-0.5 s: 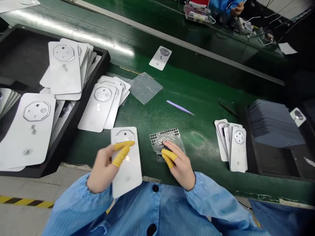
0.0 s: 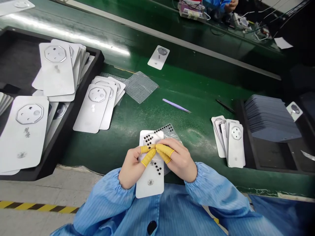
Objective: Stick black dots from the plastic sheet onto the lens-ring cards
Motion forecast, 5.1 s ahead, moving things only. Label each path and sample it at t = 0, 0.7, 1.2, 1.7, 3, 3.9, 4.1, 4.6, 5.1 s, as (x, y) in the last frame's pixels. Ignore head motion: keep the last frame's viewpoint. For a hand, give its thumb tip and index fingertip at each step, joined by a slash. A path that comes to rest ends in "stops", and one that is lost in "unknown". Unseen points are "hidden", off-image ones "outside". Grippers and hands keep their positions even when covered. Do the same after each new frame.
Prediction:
white lens-ring card: (150, 165) (128, 151) (153, 156) (155, 164) (151, 160) (164, 175) (166, 174) (165, 169) (162, 159)
clear plastic sheet with black dots: (163, 147) (163, 126) stops
left hand: (157, 154)/(159, 152) (132, 152)/(93, 125) (155, 166)/(140, 132) (158, 170)/(154, 140) (154, 148)/(156, 146) (159, 129)/(166, 134) (160, 128)/(172, 131) (169, 143)/(165, 154) (179, 162)/(172, 161)
right hand: (162, 153)/(155, 148) (165, 142)/(161, 139) (159, 168)/(149, 152) (158, 167)/(149, 147) (162, 149)/(170, 129) (177, 136)/(174, 124) (177, 133)/(173, 122) (181, 140)/(183, 118) (181, 144)/(191, 122)

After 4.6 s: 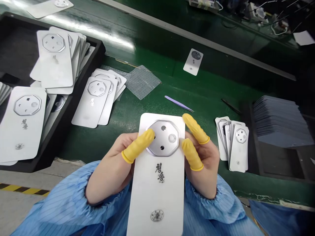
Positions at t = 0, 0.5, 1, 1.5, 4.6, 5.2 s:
white lens-ring card: (159, 174) (158, 163) (159, 173) (162, 173) (254, 157) (254, 157)
white lens-ring card: (193, 62) (193, 62) (193, 62) (193, 62) (126, 159) (159, 171)
clear plastic sheet with black dots: (162, 126) (162, 126) (162, 126) (162, 126) (162, 138) (170, 146)
left hand: (166, 147)/(161, 157) (176, 167)/(169, 165) (167, 186)/(171, 165) unknown
right hand: (180, 142)/(184, 118) (180, 147)/(192, 123) (178, 147)/(187, 132) (179, 154)/(194, 139) (173, 150)/(169, 143) (170, 155)/(163, 150)

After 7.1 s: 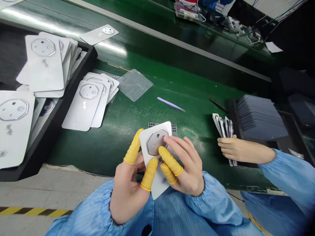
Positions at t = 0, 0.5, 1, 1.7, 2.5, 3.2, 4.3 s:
white lens-ring card: (157, 160) (157, 159) (140, 156) (146, 160) (149, 160) (146, 160) (153, 164)
clear plastic sheet with black dots: (168, 129) (168, 129) (168, 129) (157, 137) (158, 139) (157, 121) (157, 121)
left hand: (158, 165)/(150, 138) (159, 160)/(151, 135) (144, 147)/(141, 139) (152, 146)/(153, 145) (151, 149)/(153, 139) (152, 155)/(150, 140) (155, 156)/(154, 141)
right hand: (166, 167)/(161, 154) (164, 168)/(159, 149) (167, 149)/(165, 137) (162, 155)/(157, 143) (156, 133)/(150, 133) (155, 145)/(145, 144) (162, 146)/(168, 122)

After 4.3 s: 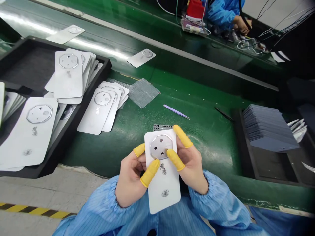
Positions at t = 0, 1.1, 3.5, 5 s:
white lens-ring card: (162, 170) (223, 149) (229, 147) (229, 147)
white lens-ring card: (142, 58) (142, 58) hidden (153, 137)
clear plastic sheet with black dots: (164, 128) (164, 128) (164, 128) (173, 140)
left hand: (162, 163)/(161, 148) (155, 121)/(156, 117) unknown
right hand: (168, 153)/(175, 130) (224, 135)/(231, 125) (161, 136)/(159, 127) (163, 137)/(159, 134)

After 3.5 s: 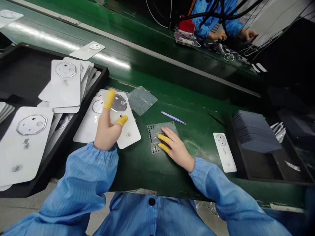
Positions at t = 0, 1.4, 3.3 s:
white lens-ring card: hidden (155, 146) (145, 127)
clear plastic sheet with black dots: (162, 137) (173, 149) (176, 140)
right hand: (161, 143)/(158, 134) (163, 144)/(159, 141) (163, 153)/(166, 135)

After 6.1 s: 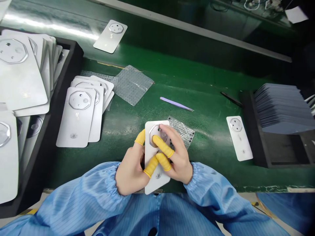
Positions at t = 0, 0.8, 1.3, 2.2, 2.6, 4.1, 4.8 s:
white lens-ring card: (157, 157) (157, 153) (240, 139) stops
white lens-ring card: (110, 36) (110, 36) (110, 36) (110, 36) (110, 36) (193, 157) (179, 153)
clear plastic sheet with black dots: (179, 134) (179, 134) (179, 134) (159, 136) (160, 139) (152, 133) (152, 133)
right hand: (160, 156)/(155, 139) (168, 147)/(170, 131) (211, 133)/(218, 118) (170, 149)/(164, 147) (168, 146)/(163, 145) (191, 144)/(192, 138) (182, 159)/(179, 146)

